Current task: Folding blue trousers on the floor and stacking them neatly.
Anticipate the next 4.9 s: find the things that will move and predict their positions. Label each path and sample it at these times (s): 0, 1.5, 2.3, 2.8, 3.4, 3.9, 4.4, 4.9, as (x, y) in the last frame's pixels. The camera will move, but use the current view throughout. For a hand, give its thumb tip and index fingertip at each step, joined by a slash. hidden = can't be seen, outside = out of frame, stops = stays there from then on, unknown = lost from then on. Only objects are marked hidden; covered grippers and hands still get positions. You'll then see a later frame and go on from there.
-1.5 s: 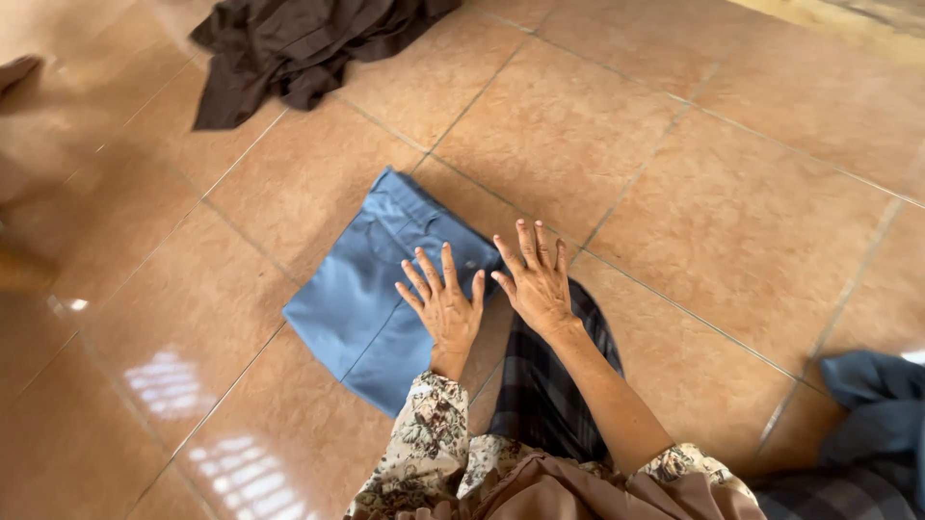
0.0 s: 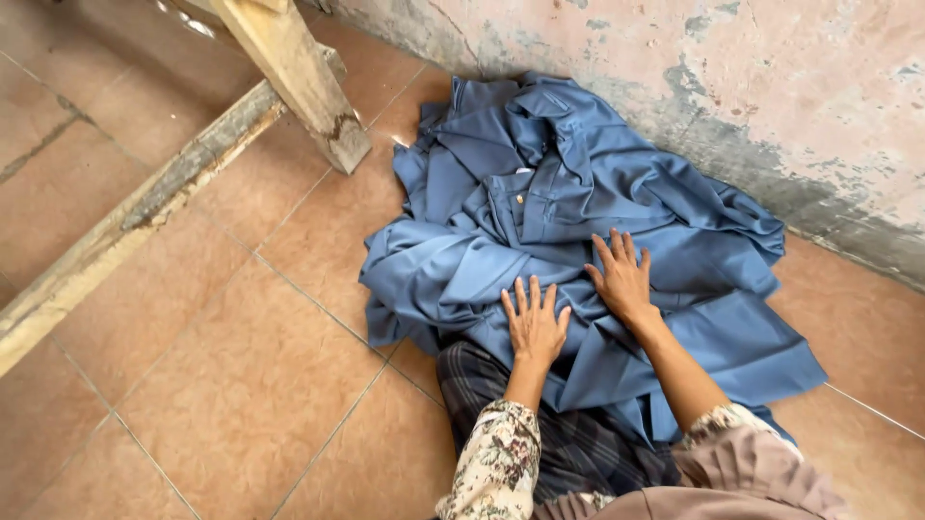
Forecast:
blue trousers: (636, 217) (648, 306) (528, 318) (514, 316) (499, 340) (521, 332) (495, 300) (439, 334)
left hand: (569, 311)/(552, 286) (546, 416)/(544, 427) (402, 341)/(418, 348) (363, 326)/(364, 326) (328, 320)/(319, 308) (359, 336)/(348, 317) (281, 341)/(263, 322) (228, 373)/(210, 356)
right hand: (587, 266)/(594, 235) (744, 186)/(748, 179) (454, 253)/(468, 230) (459, 221)/(465, 216) (380, 340)/(376, 326) (432, 326)/(422, 326) (616, 221)/(606, 218) (535, 287)/(545, 274)

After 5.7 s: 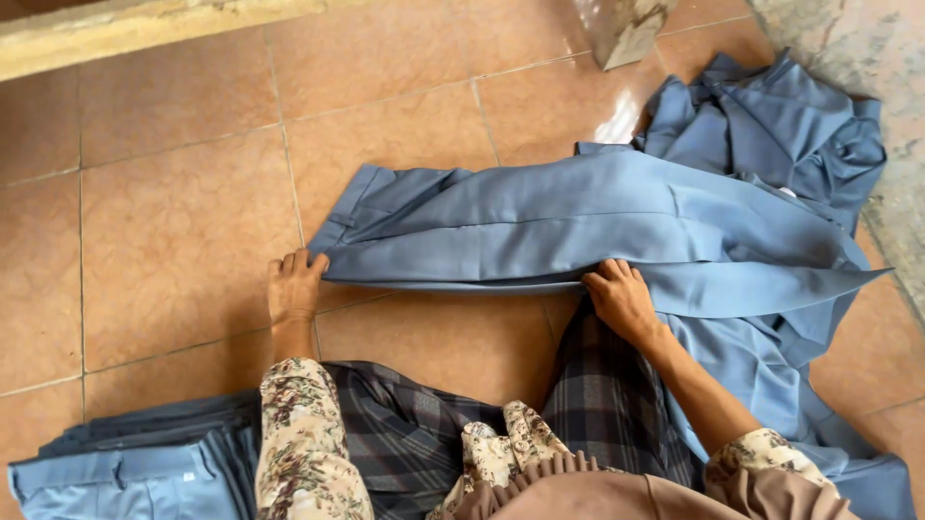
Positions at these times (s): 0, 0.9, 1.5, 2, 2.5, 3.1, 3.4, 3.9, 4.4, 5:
blue trousers: (593, 231) (493, 212) (463, 263) (451, 266) (335, 287) (317, 290) (317, 286) (318, 293) (327, 302) (331, 312)
left hand: (323, 257)/(317, 266) (287, 251)/(290, 234) (180, 326)/(171, 336) (384, 275)/(393, 298) (233, 327)/(226, 345) (348, 333)/(342, 315) (339, 322)/(334, 316) (340, 343)/(339, 343) (347, 349)/(359, 343) (359, 345)/(347, 321)
right hand: (587, 284)/(585, 280) (595, 191)/(574, 179) (437, 319)/(427, 319) (424, 311)/(409, 300) (444, 343)/(439, 321) (473, 243)/(492, 223) (471, 244)/(482, 231) (501, 287)/(518, 248) (509, 292)/(521, 270) (505, 316)/(526, 303)

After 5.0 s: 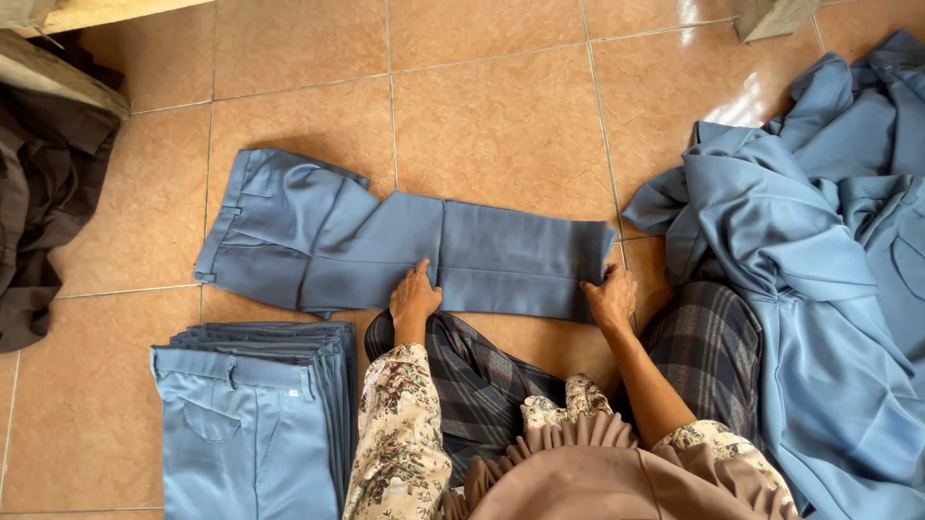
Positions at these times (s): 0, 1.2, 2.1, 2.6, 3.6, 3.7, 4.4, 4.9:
blue trousers: (412, 253) (473, 264) (464, 254) (506, 252) (530, 248) stops
left hand: (435, 288)/(425, 264) (619, 358)/(621, 338) (483, 295)/(461, 267) (508, 291)/(493, 262) (568, 330)/(571, 328) (512, 294)/(514, 286) (449, 291)/(434, 284) (481, 273)/(455, 275)
right hand: (582, 282)/(606, 272) (593, 241)/(604, 201) (612, 278)/(628, 269) (662, 245)/(671, 233) (573, 284)/(579, 260) (578, 304)/(583, 273) (564, 319)/(575, 282) (555, 332)/(574, 274)

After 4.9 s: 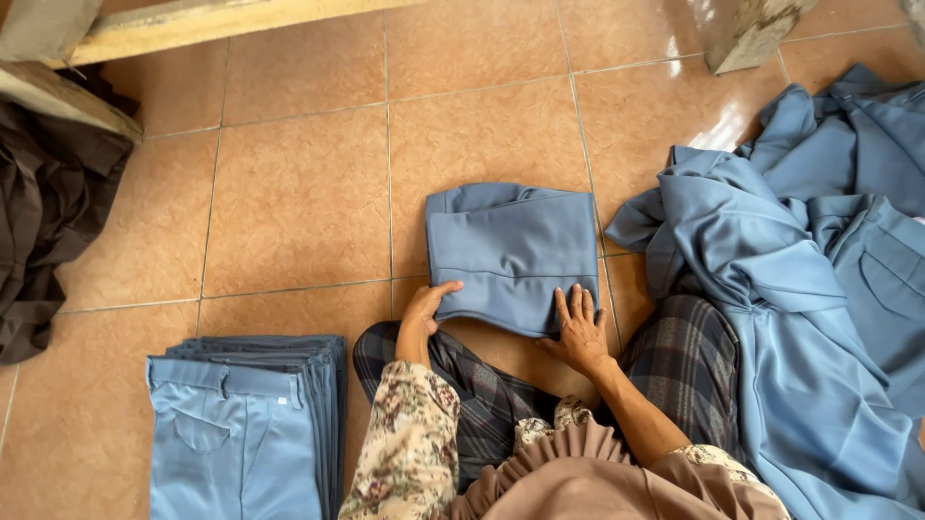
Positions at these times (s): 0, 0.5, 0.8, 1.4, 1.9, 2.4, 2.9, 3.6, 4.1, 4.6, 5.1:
blue trousers: (513, 257) (454, 259) (511, 249) (513, 241) (518, 243) (524, 257) (522, 256) (523, 261) (509, 274) (486, 267) (199, 476)
left hand: (468, 285)/(445, 287) (460, 230)/(435, 215) (465, 222)/(457, 206) (448, 261)/(438, 263) (449, 275)/(431, 274) (459, 269)/(441, 270) (453, 253)/(441, 251) (542, 287)/(537, 306) (519, 324)/(511, 334) (396, 345)/(391, 338) outside
right hand: (541, 345)/(560, 289) (542, 326)/(538, 320) (574, 299)/(587, 285) (587, 291)/(594, 282) (597, 291)/(602, 290) (601, 275)/(604, 275) (596, 247)/(602, 247) (587, 288)/(608, 283) (560, 300)/(565, 307) (523, 233)/(534, 236) (167, 500)/(183, 430)

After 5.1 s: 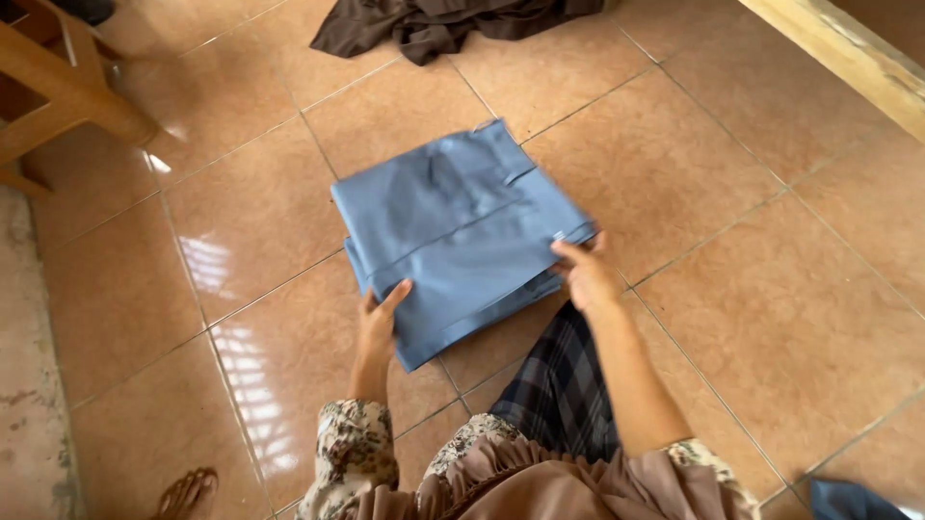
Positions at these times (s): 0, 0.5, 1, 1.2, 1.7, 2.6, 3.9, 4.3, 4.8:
blue trousers: (455, 231) (440, 258) (446, 256) (446, 256) (446, 256) hidden hidden hidden hidden
left hand: (416, 285)/(397, 273) (381, 308)/(347, 291) (499, 258)/(477, 233) (569, 264)/(554, 233) (762, 376)/(763, 341) outside outside outside outside
right hand: (552, 242)/(588, 218) (519, 276)/(536, 247) (536, 279)/(546, 244) (593, 284)/(614, 252) (781, 409)/(830, 397) outside outside outside unknown

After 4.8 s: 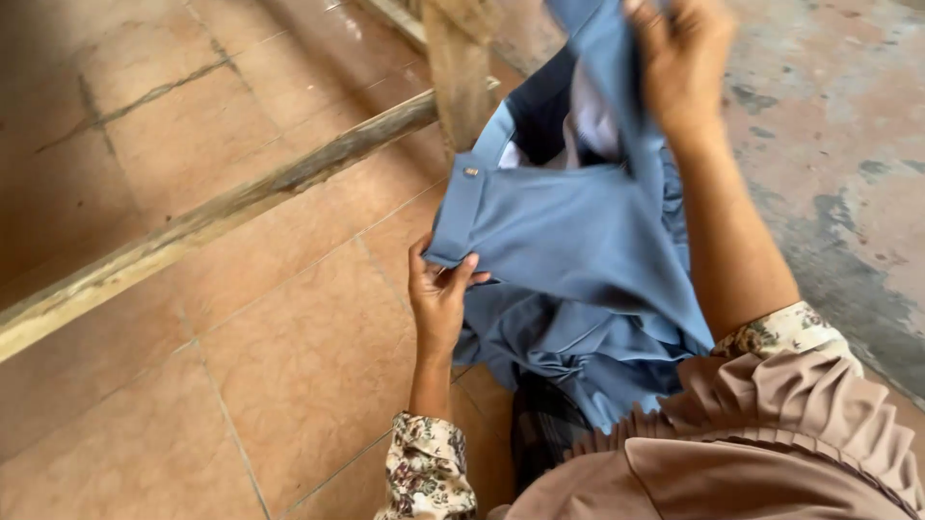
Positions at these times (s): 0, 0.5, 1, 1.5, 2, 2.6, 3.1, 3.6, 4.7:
blue trousers: (607, 231) (523, 328) (500, 345) (487, 371) (435, 407) (407, 446) (416, 426) (414, 430) (457, 426)
left hand: (475, 262)/(444, 235) (379, 410)/(382, 415) (391, 437)/(381, 430) (382, 437)/(352, 448) (247, 475)/(212, 497) outside outside/(297, 517) (334, 465)/(332, 461) outside
right hand: (633, 9)/(649, 29) (391, 315)/(383, 303) (424, 335)/(425, 335) (419, 454)/(424, 455) (426, 401)/(428, 397) (357, 468)/(370, 452) (341, 436)/(340, 397) (324, 431)/(321, 402) (476, 420)/(463, 417)

